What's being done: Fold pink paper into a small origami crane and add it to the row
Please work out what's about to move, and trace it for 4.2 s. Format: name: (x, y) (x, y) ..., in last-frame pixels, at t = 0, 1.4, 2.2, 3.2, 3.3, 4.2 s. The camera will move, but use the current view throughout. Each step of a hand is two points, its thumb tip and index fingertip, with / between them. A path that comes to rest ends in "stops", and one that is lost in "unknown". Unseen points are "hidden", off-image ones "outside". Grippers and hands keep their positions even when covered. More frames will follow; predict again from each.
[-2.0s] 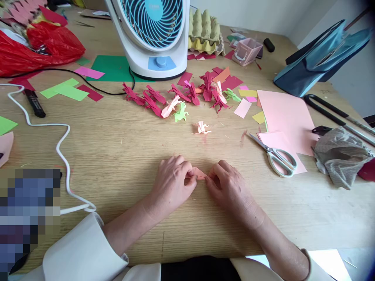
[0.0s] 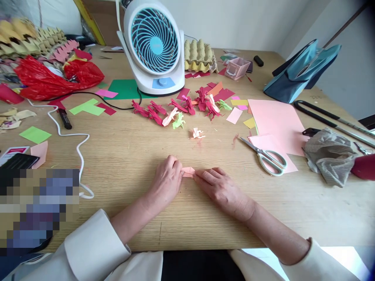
folded pink origami paper: (188, 173) (188, 171) (193, 174) (200, 178) (201, 177) (204, 177)
left hand: (182, 170)/(182, 172) (183, 195)/(192, 176) (181, 190)/(190, 176) (198, 175)/(196, 176) (198, 175)/(198, 177) (202, 174)/(201, 178)
right hand: (202, 186)/(192, 179) (205, 189)/(191, 179) (210, 183)/(202, 181) (203, 181)/(201, 179) (203, 181)/(203, 173) (207, 173)/(213, 180)

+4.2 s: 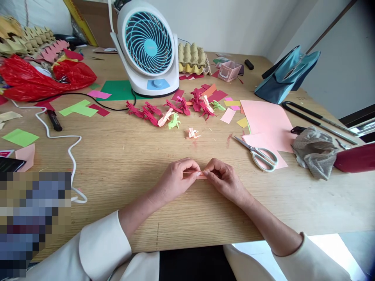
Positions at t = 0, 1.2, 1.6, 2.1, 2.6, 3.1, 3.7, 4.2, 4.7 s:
folded pink origami paper: (200, 175) (195, 176) (195, 175) stops
left hand: (198, 172)/(197, 176) (195, 171)/(196, 174) (190, 183)/(196, 180) (188, 182)/(195, 182) (191, 175)/(190, 180) (188, 177)/(187, 182) (185, 173)/(186, 177) (190, 174)/(186, 177) (192, 173)/(190, 177)
right hand: (203, 170)/(209, 178) (199, 182)/(195, 183) (199, 181)/(198, 184) (198, 180)/(197, 183) (199, 176)/(197, 179) (200, 176)/(199, 180) (200, 175)/(201, 179) (202, 175)/(202, 178) (198, 175)/(198, 179)

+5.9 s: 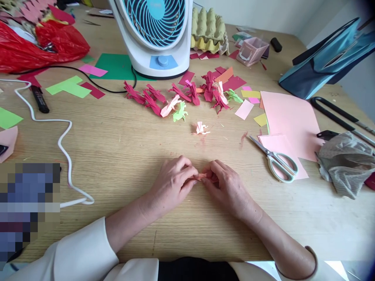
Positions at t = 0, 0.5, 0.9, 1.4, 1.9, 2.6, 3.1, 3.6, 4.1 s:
right hand: (204, 177)/(205, 180) (205, 179)/(208, 184) (205, 176)/(208, 182) (206, 182)/(205, 184) (204, 186)/(205, 184) (203, 181)/(206, 186) stops

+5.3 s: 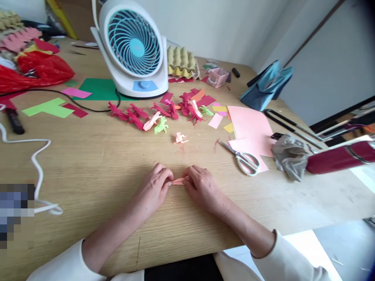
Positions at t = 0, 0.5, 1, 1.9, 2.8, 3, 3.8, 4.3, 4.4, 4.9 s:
folded pink origami paper: (178, 182) (181, 180) (176, 178) (171, 175) (170, 176) (170, 174) (168, 171) (168, 169) stops
left hand: (169, 179)/(172, 184) (176, 179)/(174, 183) (167, 177)/(170, 175) (169, 171)/(167, 179) (170, 170)/(166, 176) (172, 171)/(166, 176) (174, 173)/(168, 180) (176, 172)/(173, 178) stops
right hand: (187, 180)/(185, 180) (185, 180)/(185, 179) (174, 179)/(174, 180) (169, 177)/(176, 182) (169, 177)/(173, 181) (172, 174)/(177, 179) (168, 181)/(172, 182) (168, 178)/(174, 183) (168, 178)/(173, 184) (169, 177)/(177, 186)

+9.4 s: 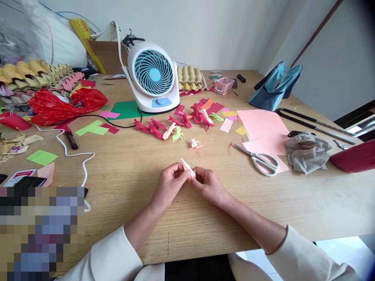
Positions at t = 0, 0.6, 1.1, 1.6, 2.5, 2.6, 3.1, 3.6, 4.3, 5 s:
folded pink origami paper: (189, 169) (192, 178) (191, 174) (194, 172) (192, 172) (191, 173) (191, 173) (194, 181) stops
left hand: (192, 170)/(189, 176) (197, 177)/(192, 184) (195, 174)/(188, 181) (196, 175)/(190, 176) (194, 175)/(187, 178) (194, 175)/(185, 178) (192, 176)/(187, 178) (192, 182)/(192, 187) (183, 192)/(195, 184) (183, 191)/(193, 186)
right hand: (186, 177)/(193, 183) (191, 171)/(195, 174) (193, 169)/(197, 172) (191, 174)/(196, 173) (194, 168)/(198, 171) (195, 169)/(199, 171) (195, 171)/(198, 174) (200, 180)/(201, 184) (194, 181)/(201, 182) (194, 181)/(201, 182)

